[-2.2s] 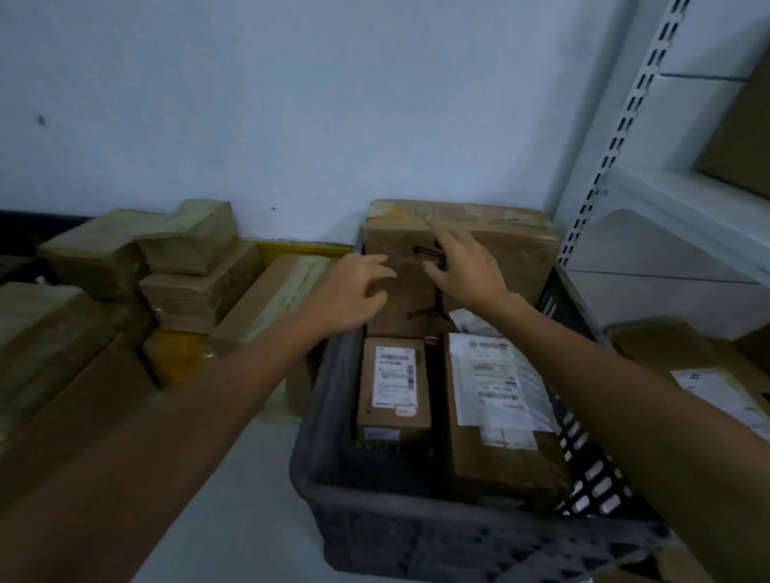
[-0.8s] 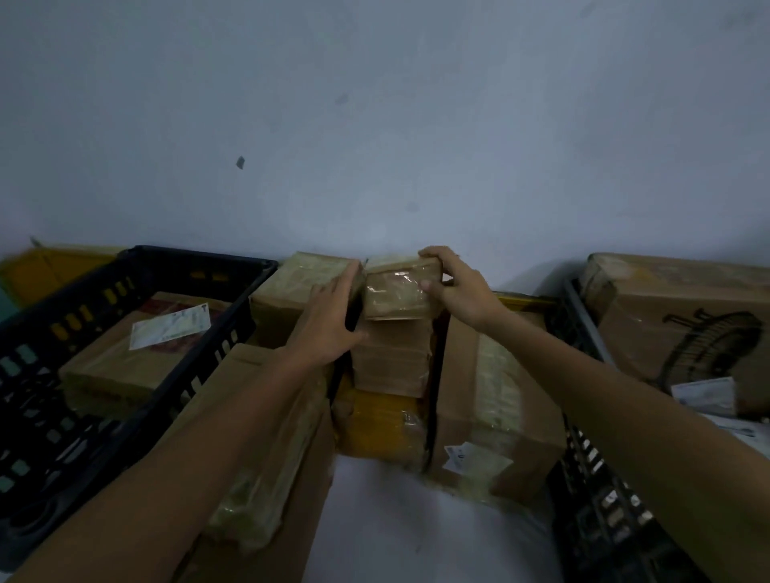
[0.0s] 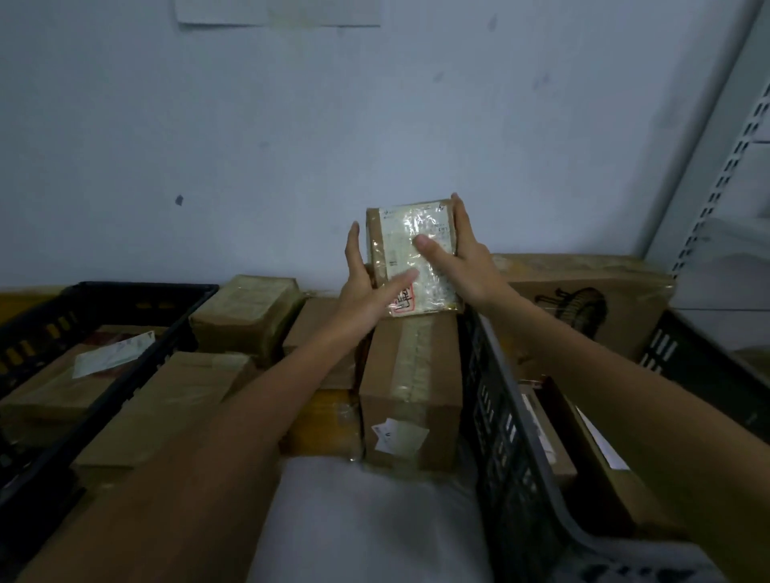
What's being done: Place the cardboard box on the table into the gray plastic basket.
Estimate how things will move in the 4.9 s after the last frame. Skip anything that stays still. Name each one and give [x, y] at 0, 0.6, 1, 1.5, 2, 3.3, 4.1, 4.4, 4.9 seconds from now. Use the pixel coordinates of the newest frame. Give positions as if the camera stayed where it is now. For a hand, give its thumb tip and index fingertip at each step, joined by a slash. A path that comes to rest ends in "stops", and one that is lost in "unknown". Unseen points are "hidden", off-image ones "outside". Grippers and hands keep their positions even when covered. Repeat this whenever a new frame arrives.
small taped box with pale label and red stamp: [414, 257] [633, 305] [614, 349] [576, 374] [533, 385] [534, 392] stops
large brown box with yellowish tape strip: [411, 385] [411, 385] [411, 385] [411, 385] [411, 385] [419, 380] [435, 318] [436, 306] [412, 271]
left hand: [413, 267]/[357, 221] [606, 319]/[547, 279] [594, 360]/[546, 330] [557, 404]/[538, 362] [550, 400]/[519, 346] [403, 404]/[374, 360] [395, 291]/[353, 253] [403, 293]/[372, 261] [359, 221]/[361, 206]
right hand: [415, 235]/[451, 191] [606, 303]/[624, 257] [587, 339]/[595, 306] [546, 366]/[554, 338] [520, 377]/[523, 364] [417, 373]/[424, 358] [456, 261]/[461, 232] [455, 246]/[458, 224] [455, 180]/[443, 179]

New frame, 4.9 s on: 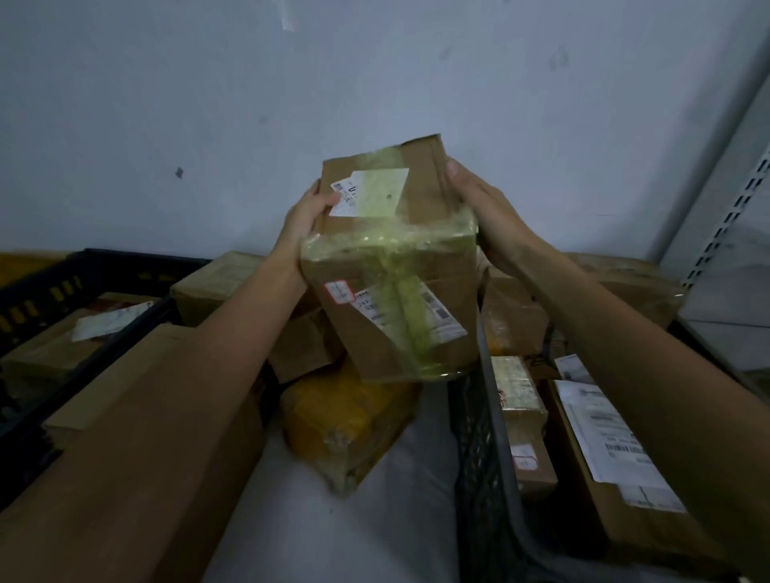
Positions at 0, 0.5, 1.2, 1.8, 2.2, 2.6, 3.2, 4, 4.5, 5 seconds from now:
large brown box with yellowish tape strip: [392, 258] [412, 199] [655, 174] [709, 308] [671, 378] [654, 399] [658, 415] [613, 391] stops
yellow taped box: [346, 421] [346, 421] [346, 421] [346, 421] [346, 421] [346, 421] [346, 421] [355, 407] [360, 402] [377, 399]
left hand: [340, 202]/[345, 187] [337, 111]/[361, 140] [659, 215]/[585, 122] [741, 304]/[678, 220] [705, 360]/[646, 295] [676, 367]/[616, 320] [599, 340]/[559, 310] [331, 395]/[312, 369] [308, 388]/[287, 360] [305, 385]/[286, 364]
right hand: [435, 162]/[432, 163] [449, 147]/[471, 129] [767, 107]/outside outside [743, 298]/[732, 277] [685, 317]/[680, 326] [637, 291]/[645, 254] [364, 328]/[386, 296] [334, 375]/[356, 345] [315, 376]/[318, 381]

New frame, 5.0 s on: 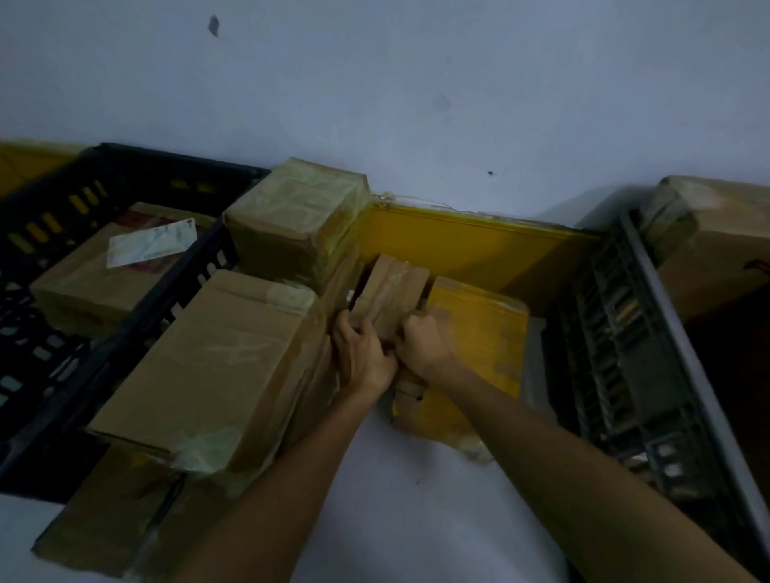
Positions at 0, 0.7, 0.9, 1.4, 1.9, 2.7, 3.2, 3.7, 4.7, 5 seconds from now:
brown box with white label and blue handwriting: [387, 301] [394, 276] [421, 258] [554, 203] outside outside outside outside outside outside
left hand: [390, 344]/[365, 315] [406, 304]/[367, 266] [405, 290]/[372, 260] [549, 288]/[495, 248] outside outside/[768, 311] outside outside outside outside
right hand: [402, 334]/[406, 341] [431, 284]/[463, 254] [446, 249]/[491, 226] [584, 210]/[607, 161] outside outside outside outside outside outside

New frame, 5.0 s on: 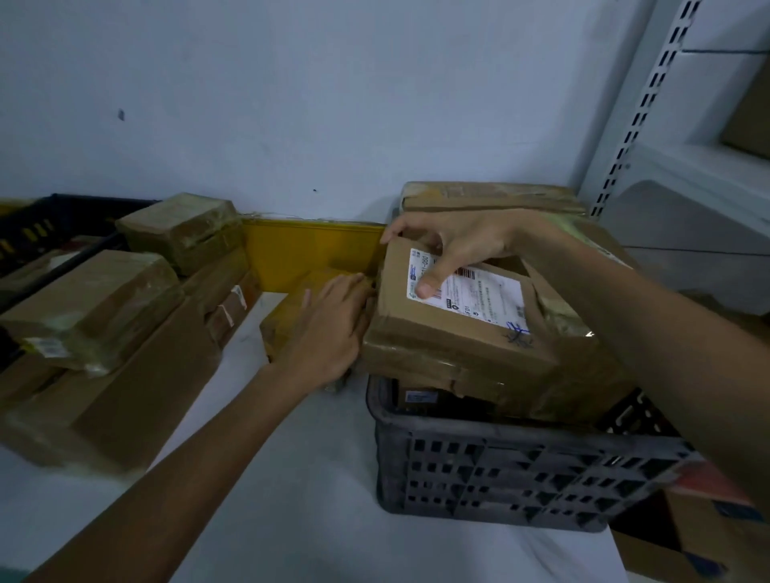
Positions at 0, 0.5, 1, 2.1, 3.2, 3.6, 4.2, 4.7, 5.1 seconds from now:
small taped box with pale label and red stamp: [423, 324] [423, 324] [423, 324] [423, 324] [442, 248] [536, 172] [547, 207] [552, 210] [482, 176]
brown box with white label and blue handwriting: [457, 315] [458, 251] [439, 267] [406, 207] [352, 197] [425, 183] [455, 291] [437, 320] [431, 335]
left hand: [374, 306]/[377, 284] [431, 288]/[394, 236] [439, 334]/[419, 259] [388, 204]/[390, 173] [334, 213]/[334, 177] [396, 211]/[397, 170] [429, 311]/[439, 290] [429, 337]/[430, 313] [488, 236]/[445, 163]
right hand: [418, 295]/[381, 247] [438, 203]/[472, 193] [448, 231]/[472, 210] [453, 213]/[483, 181] [427, 230]/[454, 234] [540, 156]/[564, 176] [547, 174]/[564, 172] [548, 176]/[568, 190] [487, 147]/[523, 123]

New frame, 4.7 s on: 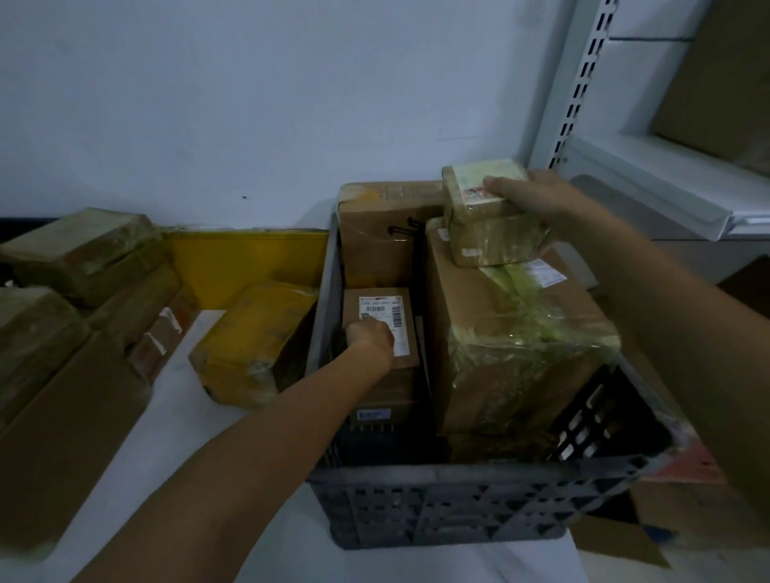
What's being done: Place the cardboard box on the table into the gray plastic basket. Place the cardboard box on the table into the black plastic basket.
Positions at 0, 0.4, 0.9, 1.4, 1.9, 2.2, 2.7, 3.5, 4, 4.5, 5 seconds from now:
small taped box with pale label and red stamp: [491, 213] [414, 181] [378, 257] [385, 294] [414, 278] stops
brown box with white label and blue handwriting: [381, 337] [375, 355] [375, 355] [375, 355] [375, 355] [375, 355] [375, 355] [375, 355] hidden hidden hidden
yellow taped box: [255, 343] [255, 343] [255, 343] [255, 343] [255, 343] [223, 337] [212, 313] [125, 214] [73, 179] outside outside
left hand: [375, 355]/[376, 327] [420, 250]/[367, 168] [354, 310]/[338, 250] [343, 325]/[331, 277] [240, 310]/[241, 286] [218, 340]/[206, 312] [204, 340]/[176, 294] [125, 216]/[107, 187] [67, 215]/[51, 166] [4, 192]/outside outside
right hand: [483, 177]/[506, 190] [412, 149]/[452, 120] [352, 263]/[396, 214] [363, 286]/[389, 249] [282, 240]/[299, 178] [223, 323]/[276, 276] [226, 307]/[265, 277] [174, 131]/[222, 142] [117, 136]/[187, 78] [53, 134]/[110, 59] outside

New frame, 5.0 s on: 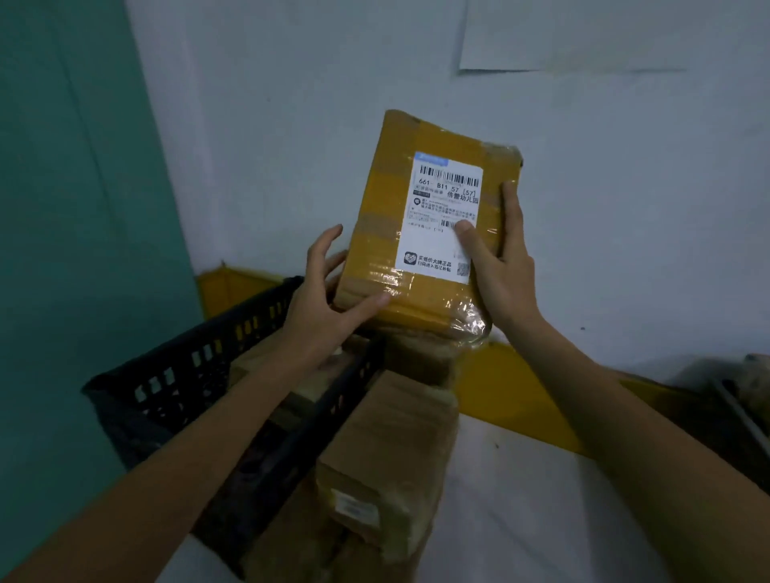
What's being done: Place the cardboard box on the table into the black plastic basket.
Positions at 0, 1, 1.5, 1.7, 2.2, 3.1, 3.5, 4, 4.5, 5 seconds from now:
yellow taped box: [431, 226] [274, 311] [256, 307] [254, 303] [263, 307] [263, 307] [263, 307] [252, 304] [263, 305] [260, 304]
tape-wrapped brown box with pale label: [421, 357] [421, 357] [421, 357] [421, 357] [430, 340] [420, 268] [392, 284] [372, 265] [361, 306] [361, 316]
left hand: [392, 292]/[344, 221] [244, 347]/[223, 298] [243, 329]/[229, 293] [272, 305]/[263, 272] [410, 354]/[401, 314] [393, 268]/[376, 238] [379, 299]/[351, 241] [295, 298]/[301, 281] [284, 343]/[286, 313] [289, 339]/[290, 291]
right hand: [462, 223]/[508, 182] [300, 293]/[343, 284] [299, 274]/[328, 269] [326, 256]/[357, 244] [419, 341]/[457, 306] [463, 235]/[478, 221] [410, 246]/[430, 225] [381, 238]/[415, 222] [360, 274]/[394, 276] [353, 284]/[381, 285]

